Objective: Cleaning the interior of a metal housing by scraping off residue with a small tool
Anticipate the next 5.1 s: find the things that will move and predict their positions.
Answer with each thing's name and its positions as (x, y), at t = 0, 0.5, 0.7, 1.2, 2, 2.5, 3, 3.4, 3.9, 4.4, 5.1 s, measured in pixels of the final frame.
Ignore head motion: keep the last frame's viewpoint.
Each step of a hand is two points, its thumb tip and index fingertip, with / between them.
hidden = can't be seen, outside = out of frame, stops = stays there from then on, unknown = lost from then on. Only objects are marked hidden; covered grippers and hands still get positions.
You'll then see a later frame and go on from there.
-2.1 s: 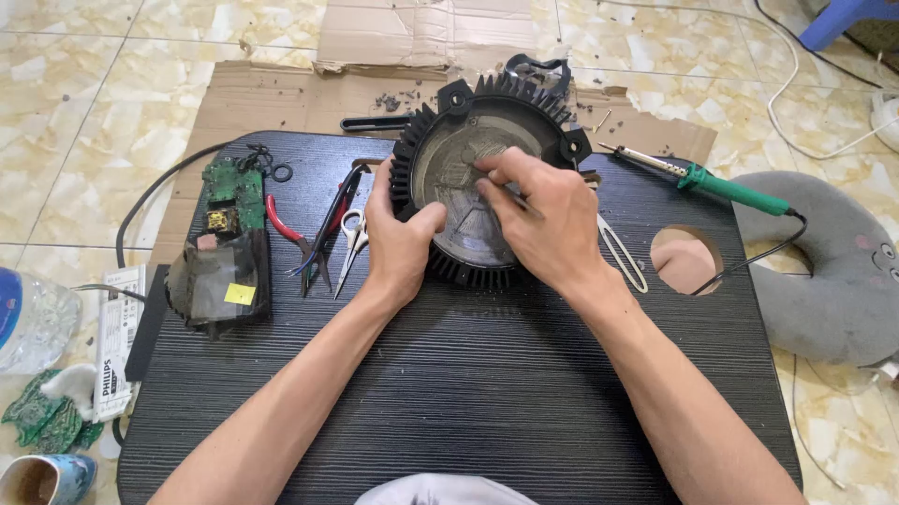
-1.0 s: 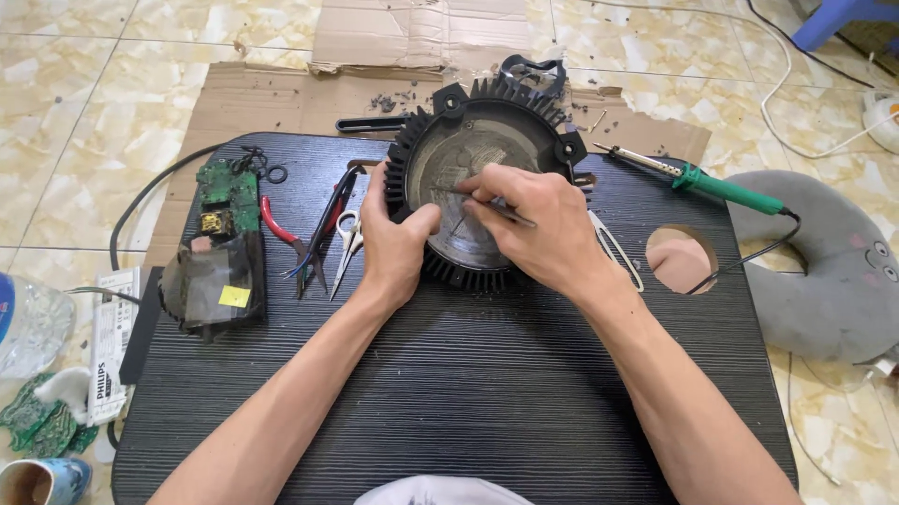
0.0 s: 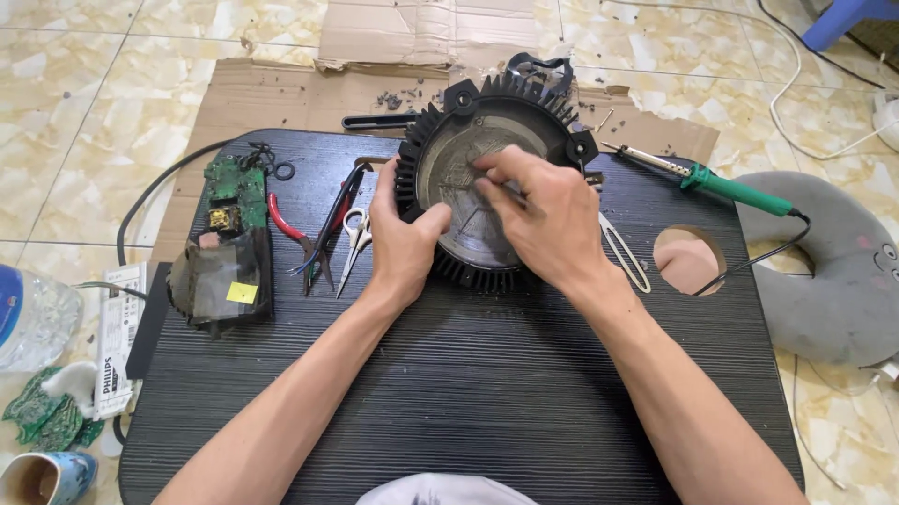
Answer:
thin metal scraping tool: (511, 191) (500, 211) (508, 192) (511, 195) (510, 199) (495, 217) (512, 196) (514, 186) (520, 177) (514, 180) (510, 177)
right hand: (480, 184)/(488, 184) (470, 206)/(478, 205) (481, 186)/(484, 187) (479, 193)/(481, 191) (475, 193)/(481, 193) (469, 210)/(475, 209) (477, 187)/(482, 190) (476, 178)/(478, 177) (488, 172)/(492, 171) (481, 173)/(490, 174) (477, 166)/(483, 166)

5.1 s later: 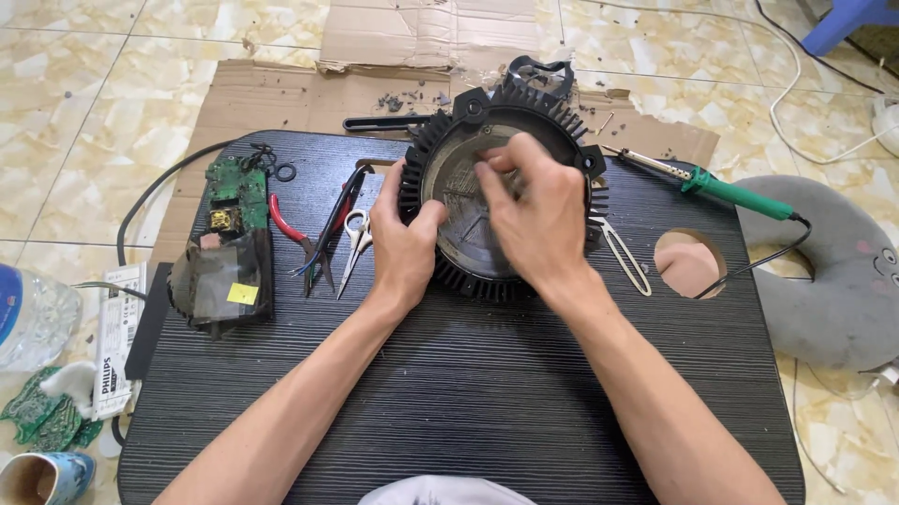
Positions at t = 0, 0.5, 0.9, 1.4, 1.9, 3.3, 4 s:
thin metal scraping tool: (511, 180) (485, 213) (490, 204) (493, 209) (516, 186) (504, 196) (498, 198)
right hand: (479, 168)/(485, 169) (455, 211)/(464, 211) (458, 198)/(463, 197) (463, 208)/(460, 197) (483, 179)/(484, 179) (475, 188)/(475, 190) (467, 192)/(466, 190)

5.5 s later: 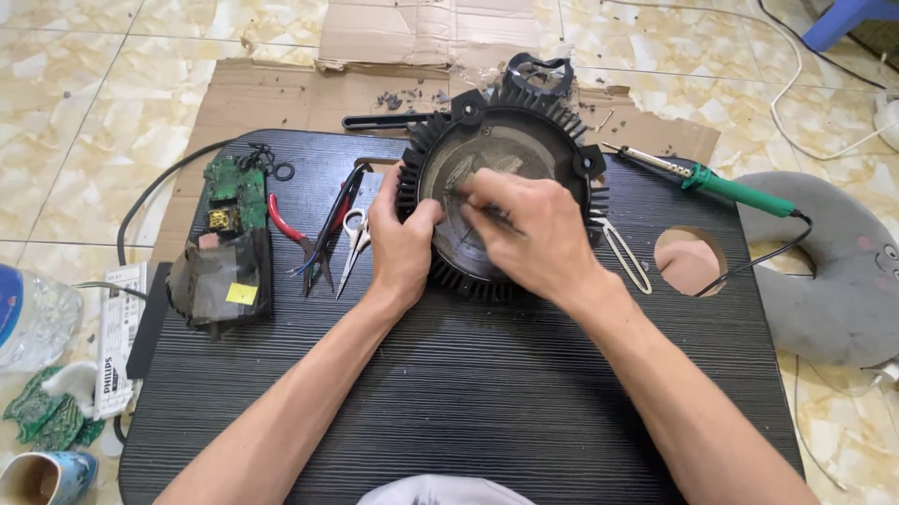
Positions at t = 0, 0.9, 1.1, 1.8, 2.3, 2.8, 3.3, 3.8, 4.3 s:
thin metal scraping tool: (496, 215) (487, 221) (506, 196) (512, 195) (514, 192) (511, 191) (499, 206) (504, 204) (517, 187)
right hand: (464, 208)/(467, 208) (459, 212)/(462, 211) (474, 191)/(480, 191) (479, 186)/(477, 178) (480, 186)/(484, 186) (477, 188)/(474, 185) (465, 208)/(464, 206) (468, 209)/(471, 205) (482, 185)/(488, 186)

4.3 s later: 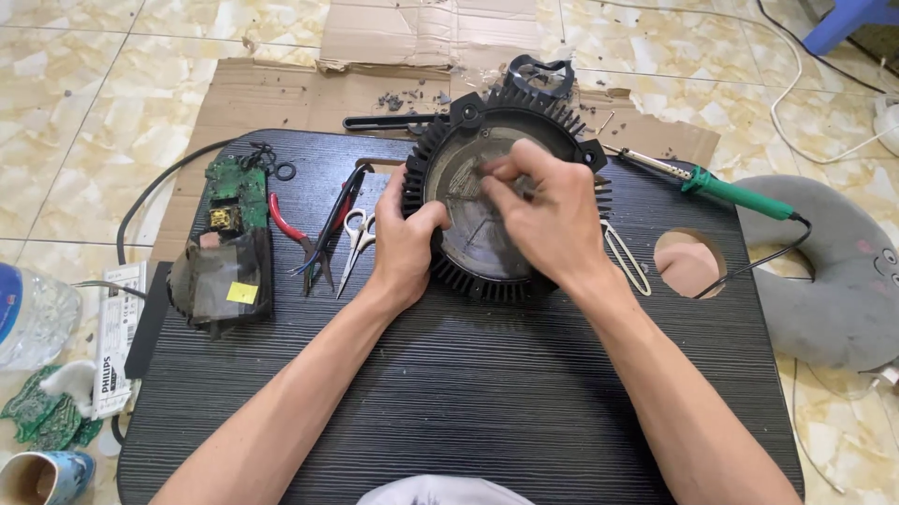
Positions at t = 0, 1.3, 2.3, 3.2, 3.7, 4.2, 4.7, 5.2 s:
thin metal scraping tool: (520, 187) (507, 205) (525, 194) (522, 190) (520, 194) (517, 199) (525, 190) (522, 187)
right hand: (484, 185)/(490, 185) (471, 207)/(477, 205) (492, 187)/(498, 195) (491, 184)/(496, 191) (489, 185)/(493, 188) (483, 191)/(488, 198) (495, 183)/(498, 187) (486, 186)/(491, 187)

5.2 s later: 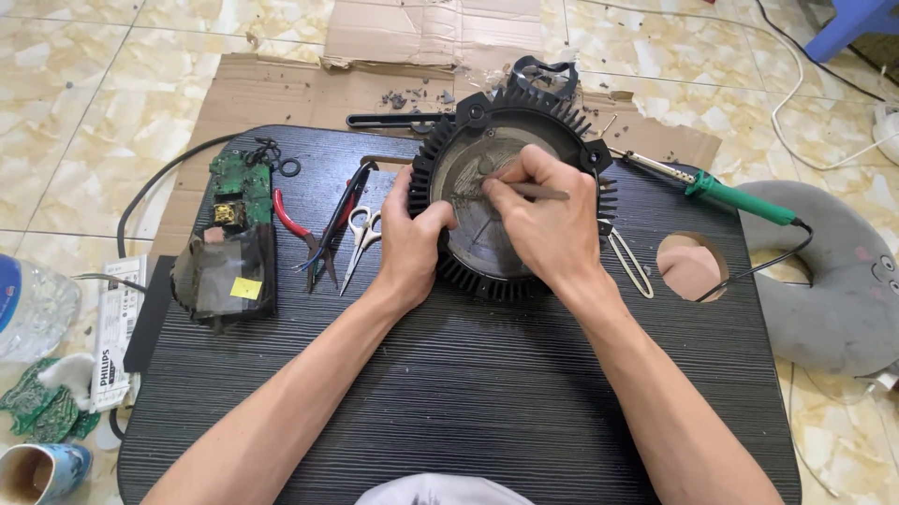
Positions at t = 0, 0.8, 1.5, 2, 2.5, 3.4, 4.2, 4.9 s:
thin metal scraping tool: (528, 189) (526, 192) (529, 188) (510, 197) (524, 187) (513, 190) (526, 184) (523, 182)
right hand: (493, 188)/(498, 189) (490, 187)/(492, 191) (495, 183)/(498, 186) (469, 193)/(473, 196) (492, 180)/(496, 184) (474, 187)/(478, 188) (489, 178)/(491, 181) (485, 178)/(490, 182)

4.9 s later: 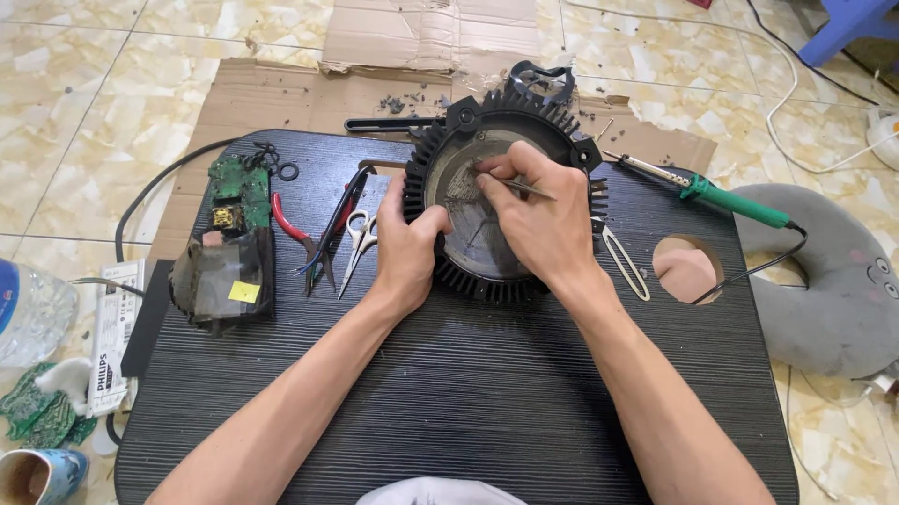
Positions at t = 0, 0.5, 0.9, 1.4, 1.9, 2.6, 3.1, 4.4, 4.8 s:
round black finned metal housing: (500, 194) (500, 194) (500, 193) (501, 196) (500, 195) (501, 194) (503, 193) (502, 163) (512, 110)
thin metal scraping tool: (518, 185) (518, 183) (521, 184) (517, 187) (495, 199) (502, 197) (511, 196) (618, 200) (618, 156)
left hand: (448, 223)/(438, 189) (449, 222)/(439, 186) (449, 224)/(439, 192) (449, 223)/(438, 186) (446, 224)/(438, 188) (447, 223)/(437, 189) (450, 224)/(438, 185) (460, 175)/(441, 155) (441, 130)/(431, 103)
right hand: (482, 181)/(486, 185) (481, 181)/(485, 181) (483, 179)/(486, 182) (473, 187)/(478, 187) (460, 200)/(466, 196) (464, 195)/(466, 194) (477, 190)/(474, 190) (550, 199)/(569, 176) (564, 146)/(605, 107)

